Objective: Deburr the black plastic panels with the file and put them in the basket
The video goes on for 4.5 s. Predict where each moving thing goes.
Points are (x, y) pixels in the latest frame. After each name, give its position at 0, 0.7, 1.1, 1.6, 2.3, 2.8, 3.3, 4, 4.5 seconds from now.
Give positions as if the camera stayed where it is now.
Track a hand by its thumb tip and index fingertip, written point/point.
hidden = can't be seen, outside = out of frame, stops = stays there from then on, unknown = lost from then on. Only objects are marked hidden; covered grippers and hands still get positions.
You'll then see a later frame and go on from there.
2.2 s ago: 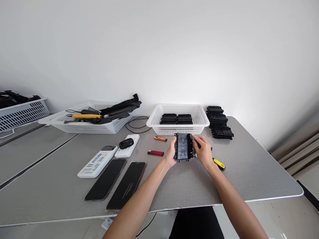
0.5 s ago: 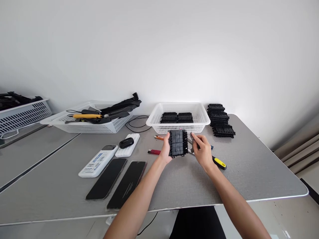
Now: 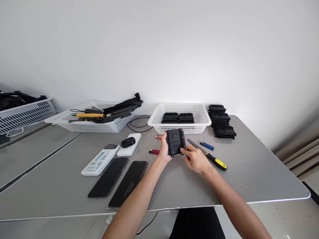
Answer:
black plastic panel: (175, 142) (186, 148) (186, 149) (185, 149) (181, 145) (178, 142) (178, 142) (179, 143) (182, 147)
gray sandpaper piece: (192, 145) (191, 148) hidden hidden (186, 159) (185, 161) (186, 166) (185, 169) (188, 147)
left hand: (166, 132)/(178, 130) (181, 139)/(190, 137) (181, 139)/(189, 137) (181, 139)/(189, 139) (172, 135)/(183, 136) (170, 134)/(181, 135) (170, 134)/(180, 136) (171, 136)/(179, 136) (174, 136)/(185, 136)
right hand: (187, 155)/(179, 150) (191, 143)/(187, 136) (191, 142)/(185, 137) (190, 142)/(184, 137) (187, 149)/(184, 148) (186, 151)/(181, 145) (186, 155)/(184, 157) (182, 157)/(178, 159) (192, 144)/(187, 137)

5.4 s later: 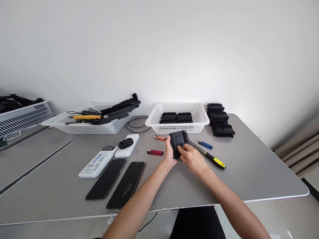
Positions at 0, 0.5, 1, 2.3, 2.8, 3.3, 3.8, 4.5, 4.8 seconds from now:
black plastic panel: (179, 143) (179, 143) (179, 143) (182, 146) (182, 144) (185, 150) (183, 145) (184, 148) (184, 150)
gray sandpaper piece: hidden hidden (181, 157) (184, 161) (183, 161) (182, 162) (181, 162) (187, 148) (187, 150)
left hand: (170, 135)/(182, 137) (170, 134)/(182, 135) (171, 134)/(183, 137) (175, 137)/(185, 138) (174, 136)/(185, 136) (181, 139)/(190, 140) (174, 136)/(184, 138) (177, 137)/(189, 135) (181, 139)/(191, 141)
right hand: (183, 153)/(178, 147) (185, 151)/(180, 147) (185, 151)/(179, 147) (185, 151)/(178, 148) (190, 148)/(185, 150) (189, 143)/(183, 138) (182, 153)/(175, 150) (192, 143)/(186, 136) (185, 149)/(178, 142)

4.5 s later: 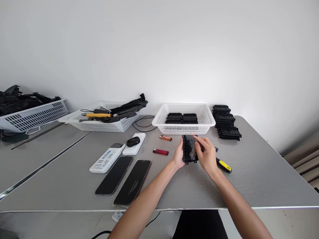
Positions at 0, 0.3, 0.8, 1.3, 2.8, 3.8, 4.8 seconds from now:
black plastic panel: (189, 149) (190, 150) (184, 144) (185, 143) (184, 145) (186, 148) (175, 142)
gray sandpaper piece: (193, 149) (193, 150) (191, 153) (186, 170) (192, 147) (195, 146) (196, 150)
left hand: (183, 137)/(194, 136) (187, 139)/(196, 141) (179, 135)/(189, 138) (178, 134)/(191, 137) (178, 134)/(188, 134) (187, 138)/(185, 138) (176, 132)/(174, 134)
right hand: (198, 144)/(193, 137) (191, 150)/(183, 142) (192, 151)/(185, 144) (186, 160)/(177, 157) (195, 149)/(188, 149) (198, 145)/(192, 139) (197, 147)/(190, 142)

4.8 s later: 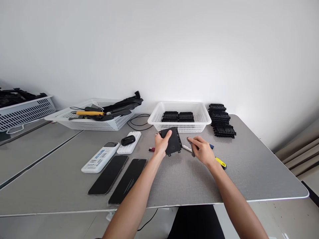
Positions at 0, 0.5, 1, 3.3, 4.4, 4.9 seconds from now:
black plastic panel: (171, 141) (184, 149) (175, 142) (187, 148) (186, 134) (186, 141)
gray sandpaper piece: (192, 148) (190, 139) (183, 152) (193, 138) (198, 142) (199, 140)
left hand: (172, 130)/(170, 132) (183, 135)/(182, 140) (171, 130)/(172, 133) (171, 135)/(181, 131) (187, 143)/(184, 132) (189, 141)/(187, 136)
right hand: (193, 145)/(187, 141) (194, 141)/(188, 135) (188, 153)/(180, 151) (195, 140)/(191, 134) (200, 137)/(198, 133) (202, 136)/(199, 131)

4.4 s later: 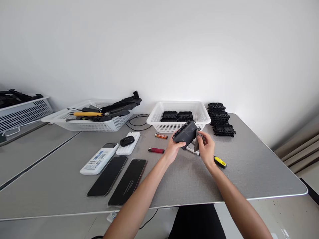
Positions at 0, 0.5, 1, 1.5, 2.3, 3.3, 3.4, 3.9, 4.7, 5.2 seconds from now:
black plastic panel: (185, 134) (186, 141) (186, 142) (181, 139) (178, 135) (183, 132) (181, 131) (179, 130) (190, 135) (190, 134)
gray sandpaper piece: (197, 141) (199, 139) (196, 142) (191, 144) (191, 145) (185, 158) stops
white marker pen: (191, 151) (191, 151) (191, 151) (191, 151) (191, 151) (191, 151) (188, 150) (199, 140) (201, 138) (200, 140)
left hand: (186, 143)/(183, 132) (188, 141)/(187, 136) (189, 141)/(187, 135) (185, 138)/(182, 133) (181, 139)/(177, 136) (181, 136)/(182, 137) (179, 135)/(180, 136) (176, 133)/(177, 135) (185, 139)/(187, 136) (186, 140)/(187, 137)
right hand: (199, 137)/(197, 132) (201, 136)/(198, 130) (199, 139)/(194, 132) (194, 144)/(188, 138) (193, 147)/(186, 147) (191, 141)/(192, 141) (190, 144)/(191, 145) (199, 141)/(198, 135) (192, 141)/(192, 144) (191, 142)/(191, 145)

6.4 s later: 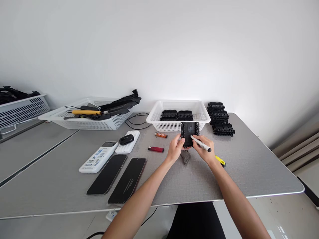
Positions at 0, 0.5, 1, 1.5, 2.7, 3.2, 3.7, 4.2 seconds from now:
black plastic panel: (190, 133) (193, 137) (194, 139) (181, 133) (176, 107) (168, 109) (167, 111) (165, 104)
white marker pen: (201, 143) (205, 141) (203, 140) (206, 134) (189, 149) stops
left hand: (186, 139)/(187, 135) (189, 140)/(190, 139) (191, 142)/(191, 139) (175, 133)/(177, 138) (170, 105)/(170, 104) (161, 109)/(163, 109) (162, 110)/(164, 111) (149, 138)/(150, 132)
right hand: (194, 142)/(191, 138) (200, 138)/(198, 131) (199, 138)/(197, 129) (196, 139)/(203, 126) (184, 106)/(189, 114) (173, 109)/(175, 111) (173, 110)/(175, 111) (188, 135)/(184, 132)

